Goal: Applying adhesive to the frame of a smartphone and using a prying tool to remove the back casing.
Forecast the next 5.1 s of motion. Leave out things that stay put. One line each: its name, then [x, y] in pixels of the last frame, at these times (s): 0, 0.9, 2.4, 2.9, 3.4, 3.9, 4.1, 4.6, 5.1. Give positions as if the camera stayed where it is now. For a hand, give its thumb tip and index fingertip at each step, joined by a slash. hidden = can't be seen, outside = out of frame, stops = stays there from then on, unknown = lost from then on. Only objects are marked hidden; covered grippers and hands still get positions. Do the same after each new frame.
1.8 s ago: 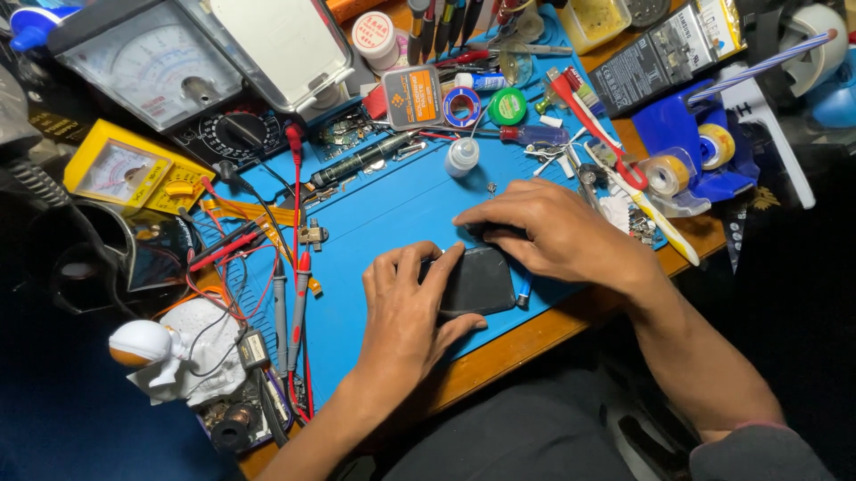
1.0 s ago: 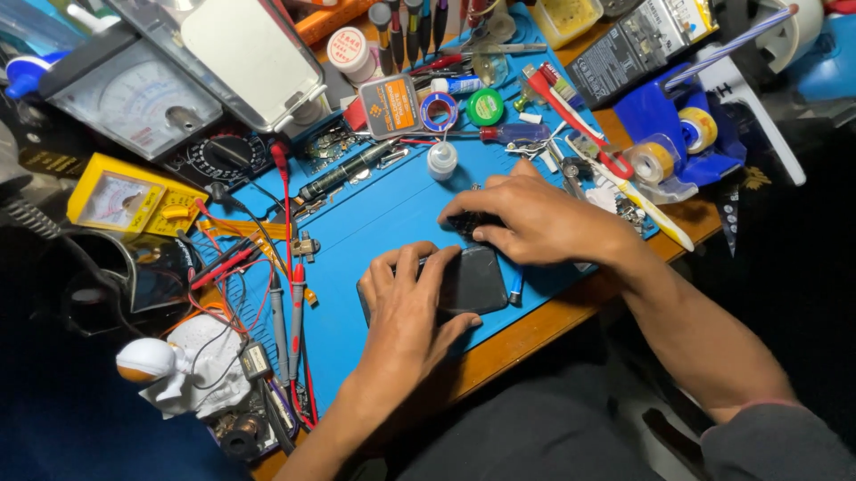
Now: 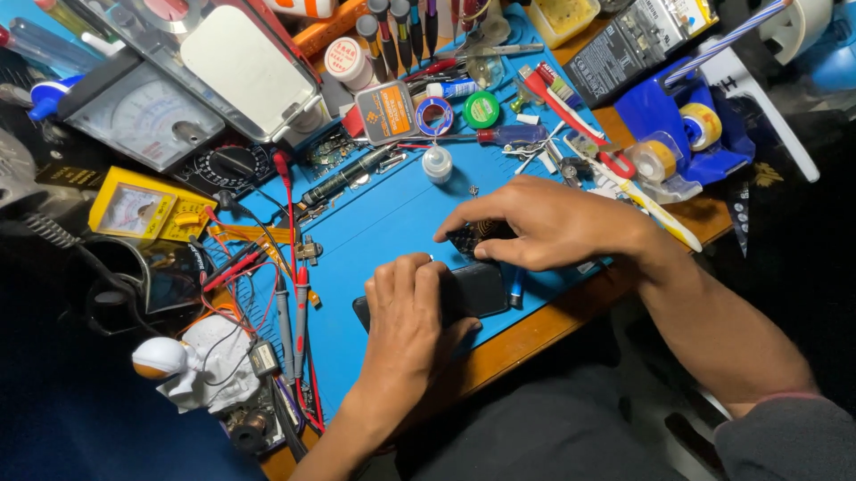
black Samsung smartphone: [448, 294] [452, 294] [435, 288] [434, 289] [434, 285] [428, 282] stops
thin black prying card: [479, 237] [513, 231] [523, 244] [505, 242] [508, 244] [507, 251] [508, 255] [509, 261] [510, 263]
left hand: [474, 320]/[445, 275] [469, 317]/[439, 285] [457, 308]/[416, 283] [456, 309]/[417, 286] [458, 308]/[415, 281] [461, 311]/[408, 274] [460, 310]/[405, 274] [460, 310]/[404, 273] [467, 312]/[405, 276]
right hand: [476, 254]/[437, 241] [495, 250]/[464, 220] [500, 251]/[504, 202] [479, 247]/[467, 208] [480, 252]/[467, 215] [480, 260]/[466, 220] [482, 263]/[468, 224] [484, 270]/[472, 230] [485, 271]/[472, 234]

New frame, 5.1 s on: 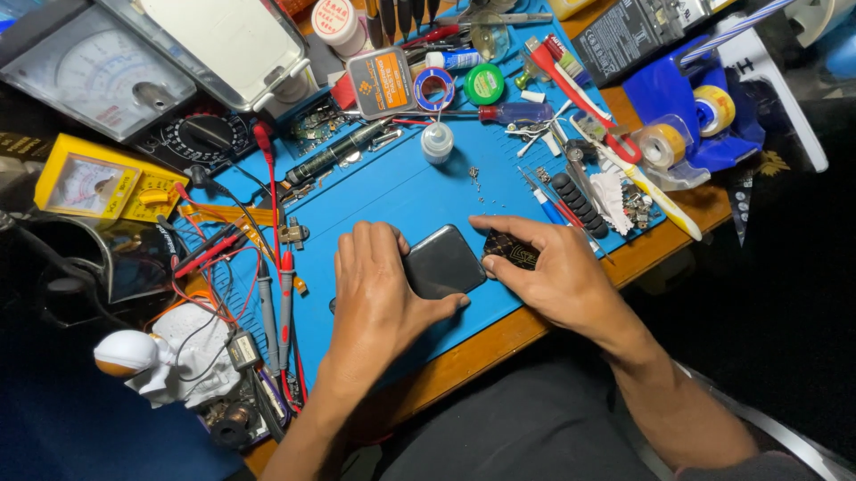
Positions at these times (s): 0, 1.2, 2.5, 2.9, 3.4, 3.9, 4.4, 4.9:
thin black prying card: [512, 250] [519, 262] [519, 274] [519, 276] [519, 261] [527, 251] [513, 248] [509, 248]
right hand: [485, 258]/[472, 219] [492, 263]/[483, 224] [495, 270]/[489, 231] [496, 272]/[487, 233] [492, 263]/[490, 249] [497, 255]/[498, 234] [484, 252]/[486, 238] [482, 257]/[482, 248]

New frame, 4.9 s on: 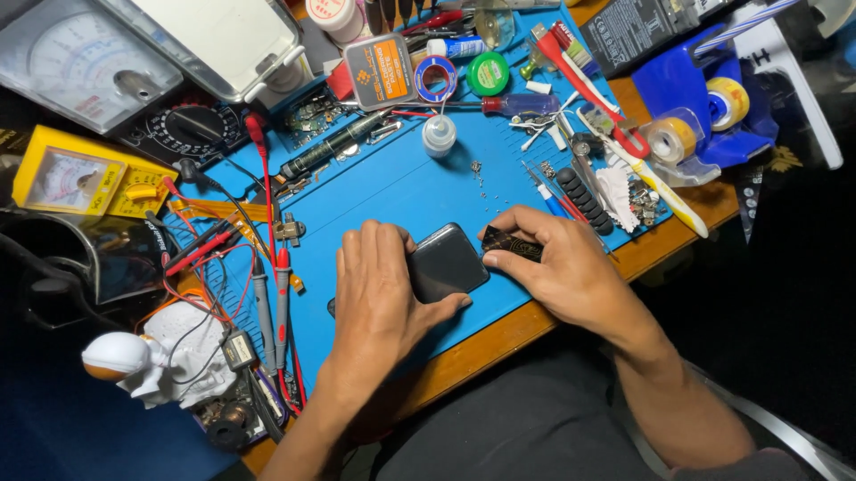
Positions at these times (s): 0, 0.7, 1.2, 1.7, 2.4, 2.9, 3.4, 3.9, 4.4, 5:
black Samsung smartphone: [425, 270] [424, 269] [426, 269] [426, 266] [429, 255] [429, 278] [430, 280] [427, 266] [371, 249] [403, 237]
thin black prying card: [512, 246] [511, 252] [517, 261] [523, 251] [535, 238] [558, 288] [573, 302] [545, 272] [509, 254] [476, 298]
left hand: [466, 299]/[408, 257] [466, 299]/[405, 261] [467, 296]/[408, 261] [463, 295]/[388, 256] [478, 282]/[391, 247] [481, 302]/[389, 268] [479, 294]/[389, 276] [478, 295]/[383, 258] [367, 219]/[330, 228] [367, 256]/[376, 234]
right hand: [485, 256]/[485, 246] [488, 264]/[490, 255] [495, 270]/[495, 264] [487, 258]/[488, 248] [494, 243]/[494, 227] [510, 289]/[515, 274] [514, 292]/[518, 281] [510, 271]/[513, 251] [489, 251]/[487, 219] [412, 325]/[439, 240]

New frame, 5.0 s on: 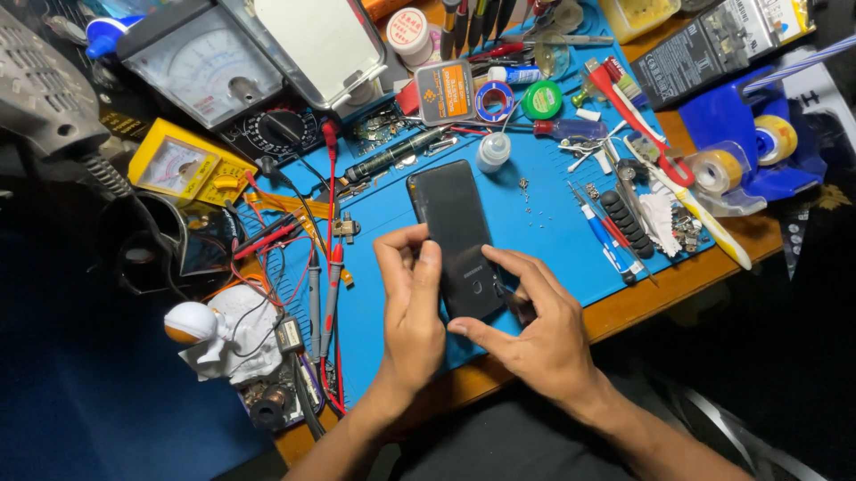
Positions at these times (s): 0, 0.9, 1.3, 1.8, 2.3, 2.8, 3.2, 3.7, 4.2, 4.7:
black Samsung smartphone: [456, 240] [469, 248] [456, 267] [426, 251] [430, 256] [434, 256] [434, 257] [443, 257] stops
thin black prying card: [519, 305] [537, 305] [534, 317] [558, 268] [515, 323] [525, 316] [526, 337] [529, 336] stops
left hand: [425, 253]/[431, 235] [471, 288]/[411, 232] [474, 306]/[414, 184] [445, 270]/[403, 196] [449, 274]/[405, 202] [455, 276]/[406, 203] [442, 284]/[419, 196] [465, 295]/[425, 191] [459, 295]/[430, 188] [461, 295]/[434, 187]
right hand: [455, 325]/[487, 248] [482, 317]/[493, 270] [474, 337]/[479, 290] [541, 272]/[554, 250] [511, 328]/[524, 318] [514, 318]/[534, 308] [541, 345]/[530, 317] [547, 336]/[530, 312] [552, 327]/[530, 304] [548, 321]/[530, 302]

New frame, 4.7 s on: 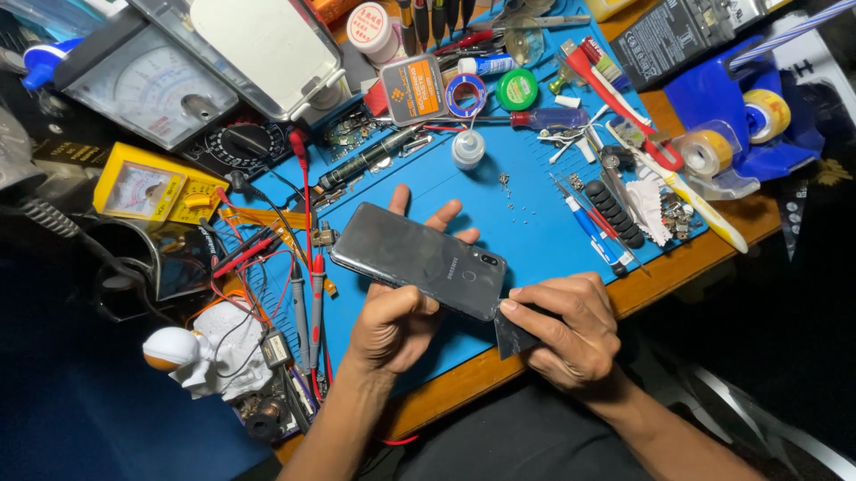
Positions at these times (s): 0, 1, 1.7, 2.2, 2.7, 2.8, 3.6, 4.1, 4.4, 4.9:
black Samsung smartphone: [419, 261] [424, 286] [430, 300] [437, 302] [447, 310] [449, 314] [450, 322] [448, 334] [450, 341] [443, 315]
thin black prying card: [515, 334] [535, 343] [543, 340] [545, 339] [555, 338] [555, 339] [567, 358] [571, 370] [579, 382] [561, 368]
left hand: [435, 299]/[404, 188] [447, 339]/[429, 222] [466, 344]/[434, 260] [475, 350]/[440, 268] [478, 360]/[448, 275] [477, 363]/[450, 279] [463, 381]/[463, 261] [455, 395]/[464, 276] [454, 400]/[474, 277] [454, 376]/[434, 211]
right hand: [528, 319]/[507, 302] [515, 335]/[512, 337] [524, 324]/[520, 326] [531, 317]/[530, 324] [543, 314]/[540, 318] [541, 314]/[541, 318] [554, 331]/[561, 341] [553, 342]/[565, 350] [555, 357]/[568, 366] [544, 342]/[560, 348]

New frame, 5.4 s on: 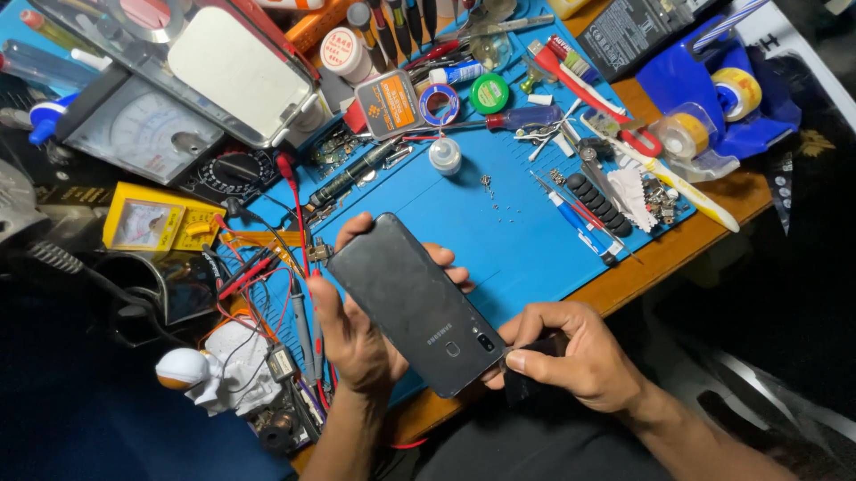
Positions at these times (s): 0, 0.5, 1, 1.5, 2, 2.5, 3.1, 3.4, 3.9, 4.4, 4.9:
black Samsung smartphone: [416, 305] [406, 313] [425, 325] [430, 327] [439, 333] [443, 338] [451, 349] [455, 353] [457, 354] [459, 356] [460, 362]
thin black prying card: [530, 371] [511, 389] [515, 404] [516, 404] [520, 403] [519, 398] [523, 389] [528, 384] [528, 378] [530, 367] [532, 365]
left hand: [312, 283]/[374, 225] [308, 262]/[376, 235] [347, 249]/[424, 241] [359, 246]/[431, 241] [372, 246]/[444, 247] [384, 247]/[457, 253] [400, 253]/[474, 267] [407, 254]/[480, 268] [411, 255]/[484, 269] [416, 257]/[490, 268] [423, 261]/[505, 278]
right hand: [504, 357]/[524, 367] [489, 369]/[504, 379] [485, 395]/[509, 401] [483, 396]/[495, 402] [486, 389]/[499, 401] [485, 386]/[502, 400] [492, 373]/[507, 389] [499, 363]/[512, 384] [497, 356]/[508, 377] [504, 352]/[506, 348] [503, 350]/[506, 347]

